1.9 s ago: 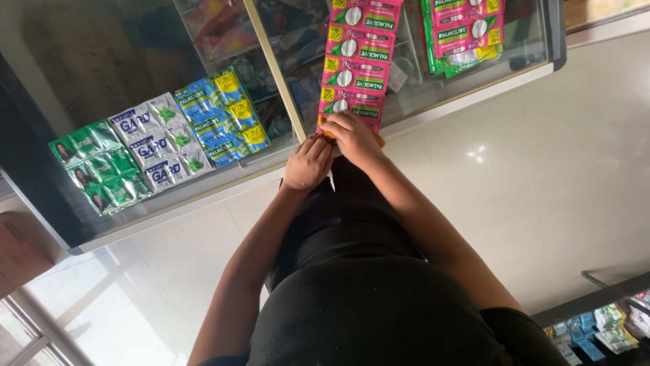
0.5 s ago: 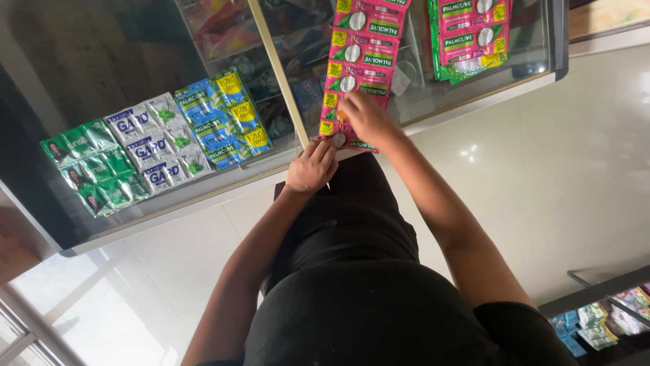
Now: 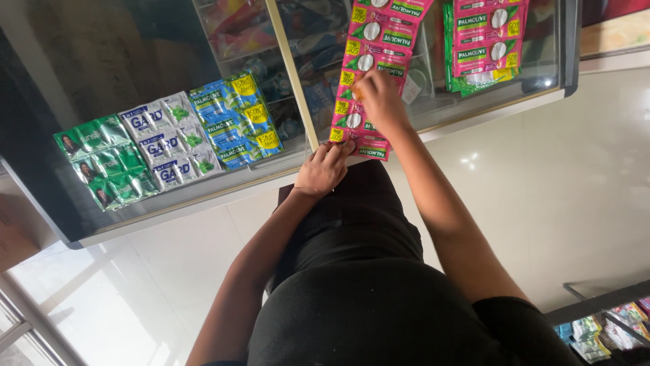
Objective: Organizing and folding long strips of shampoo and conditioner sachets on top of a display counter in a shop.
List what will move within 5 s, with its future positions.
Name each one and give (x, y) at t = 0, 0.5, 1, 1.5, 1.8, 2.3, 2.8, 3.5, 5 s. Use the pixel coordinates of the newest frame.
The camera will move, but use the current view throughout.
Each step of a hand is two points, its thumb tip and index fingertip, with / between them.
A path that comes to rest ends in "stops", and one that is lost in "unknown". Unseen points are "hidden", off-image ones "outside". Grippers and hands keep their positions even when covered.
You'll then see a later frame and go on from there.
long pink Palmolive sachet strip: (378, 56) (378, 58) (380, 60) (383, 55) (384, 47) (390, 28) (396, 6) (390, 34) (366, 61)
orange cloth: (357, 93) (389, 97) (394, 100) (404, 82) (371, 133) (362, 101) (352, 66) hidden hidden
left hand: (344, 165)/(352, 140) (344, 165)/(352, 140) (345, 165)/(353, 141) (345, 164)/(353, 141) (344, 161)/(348, 144) (354, 153)/(351, 145) (367, 129)/(355, 121) (361, 121)/(339, 85) (348, 155)/(335, 119)
right hand: (361, 99)/(355, 89) (387, 106)/(384, 96) (397, 108)/(394, 97) (407, 90)/(403, 80) (371, 120)/(368, 112) (352, 113)/(350, 109) (358, 75)/(352, 70) (388, 93)/(391, 78) (343, 94)/(339, 83)

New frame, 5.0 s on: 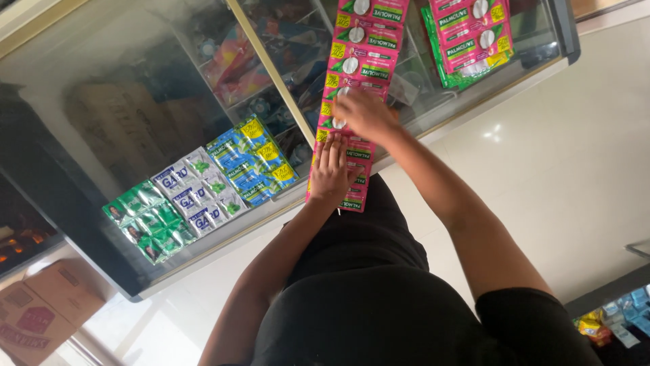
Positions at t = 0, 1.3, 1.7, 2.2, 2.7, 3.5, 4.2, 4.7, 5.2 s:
long pink Palmolive sachet strip: (360, 81) (379, 54) (372, 60) (370, 67) (367, 66) (377, 74) (373, 65) (368, 77) (367, 84)
orange cloth: hidden hidden (369, 121) (356, 127) (362, 96) (374, 38) hidden hidden hidden
left hand: (361, 170)/(342, 140) (364, 135)/(338, 117) (369, 143)/(340, 127) (379, 139)/(342, 131) (382, 141)/(343, 133) (389, 126)/(348, 113) (382, 129)/(359, 123) stops
right hand: (344, 115)/(338, 107) (375, 118)/(368, 114) (374, 118)/(367, 111) (363, 117)/(356, 113) (344, 112)/(339, 108) (370, 54)/(373, 43) (354, 99)/(350, 92) (353, 90)/(354, 83) (356, 63)/(361, 70)

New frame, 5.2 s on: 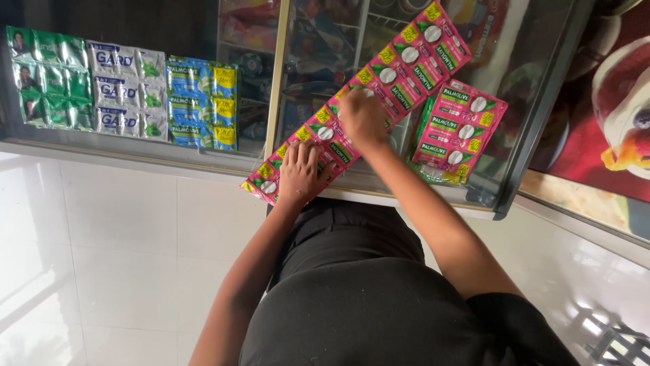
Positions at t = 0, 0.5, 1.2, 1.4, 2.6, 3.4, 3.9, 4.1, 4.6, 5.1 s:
long pink Palmolive sachet strip: (345, 120) (343, 124) (337, 134) (339, 133) (325, 156) (316, 156) (316, 182) (333, 197) (457, 224) (343, 149)
orange cloth: hidden hidden (329, 118) hidden hidden (389, 133) (330, 229) (325, 240) (446, 247) (337, 213)
left hand: (334, 164)/(318, 147) (333, 166)/(317, 147) (345, 160)/(327, 135) (344, 163)/(328, 137) (345, 159)/(330, 137) (337, 164)/(317, 130) (322, 158)/(317, 145) (330, 191)/(336, 174) (361, 245)/(344, 209) (272, 170)/(289, 167)
right hand: (350, 97)/(350, 105) (358, 91)/(362, 88) (327, 128)/(328, 116) (353, 97)/(356, 88) (355, 106)/(358, 94) (376, 135)/(383, 128) (332, 203)/(339, 203) (327, 214)/(332, 202) (452, 221)/(510, 207) (343, 182)/(351, 165)

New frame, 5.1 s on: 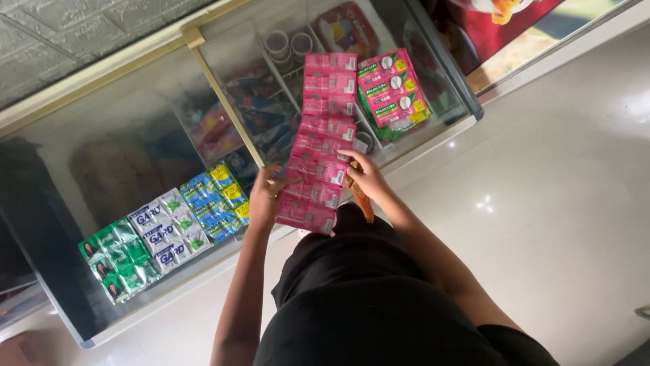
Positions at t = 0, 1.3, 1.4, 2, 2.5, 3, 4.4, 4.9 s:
long pink Palmolive sachet strip: (323, 142) (318, 115) (318, 115) (317, 116) (318, 103) (320, 91) (304, 150) (308, 129)
orange cloth: (360, 193) hidden hidden (318, 134) (318, 121) (309, 114) (304, 134) (298, 135)
left hand: (288, 188)/(296, 176) (305, 195)/(290, 176) (305, 194)/(290, 175) (309, 193)/(290, 176) (311, 189)/(290, 174) (311, 188)/(292, 174) (319, 184)/(293, 167) (327, 168)/(297, 159)
right hand: (345, 169)/(340, 152) (310, 181)/(307, 173) (312, 175)/(311, 166) (318, 142)/(317, 138) (319, 131)/(316, 120) (312, 123)/(310, 119) (310, 134)/(304, 124) (304, 134)/(300, 128)

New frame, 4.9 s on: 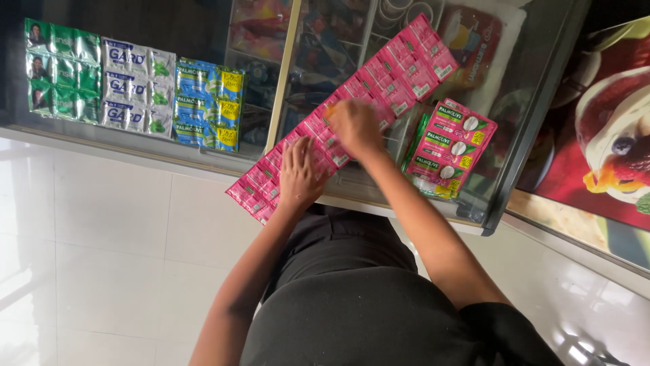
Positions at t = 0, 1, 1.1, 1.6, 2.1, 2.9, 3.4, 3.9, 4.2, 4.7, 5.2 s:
long pink Palmolive sachet strip: (343, 120) (337, 132) (338, 127) (334, 134) (332, 138) (322, 149) (321, 148) (333, 150) (303, 155) (283, 159) (279, 156)
orange cloth: (331, 115) (358, 102) (327, 128) (361, 83) (386, 78) (340, 107) (394, 128) (402, 145) (337, 159) (341, 141) (341, 125)
left hand: (328, 170)/(309, 139) (320, 179)/(304, 155) (328, 171)/(313, 146) (334, 165)/(319, 139) (329, 166)/(315, 138) (343, 148)/(327, 119) (345, 134)/(335, 100) (334, 139)/(338, 127) (299, 141)/(303, 120) (315, 178)/(313, 137) (316, 176)/(311, 137)
right hand: (336, 119)/(339, 111) (347, 115)/(355, 106) (328, 132)/(332, 124) (356, 92)/(365, 89) (378, 86)/(388, 83) (340, 119)/(346, 104) (400, 107)/(409, 103) (410, 127)/(413, 125) (332, 156)/(342, 150) (336, 145)/(341, 135) (335, 134)/(343, 124)

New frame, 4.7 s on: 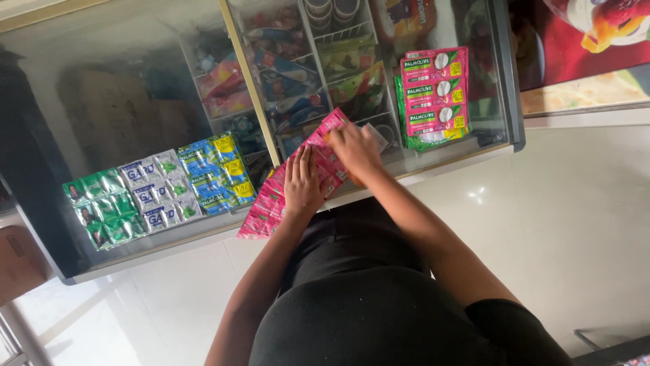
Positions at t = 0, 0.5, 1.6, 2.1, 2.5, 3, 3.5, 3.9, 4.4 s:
long pink Palmolive sachet strip: (297, 178) (293, 178) (310, 171) (332, 157) (308, 173) (304, 177) (301, 181) (305, 198) (388, 228)
orange cloth: (333, 136) (329, 123) (383, 149) (401, 145) (361, 168) (332, 95) (360, 106) (380, 136) (385, 146)
left hand: (332, 179)/(310, 146) (332, 178)/(310, 148) (342, 142)/(320, 116) (345, 133)/(333, 116) (322, 143)/(312, 124) (323, 142)/(310, 126) (323, 143)/(312, 128) (318, 177)/(308, 165) (378, 230)/(367, 218)
right hand: (334, 142)/(333, 132) (328, 134)/(330, 121) (380, 145)/(388, 135) (414, 129)/(422, 122) (343, 140)/(340, 127) (335, 106)/(333, 96) (358, 122)/(359, 107) (379, 156)/(389, 138) (405, 251)/(410, 236)

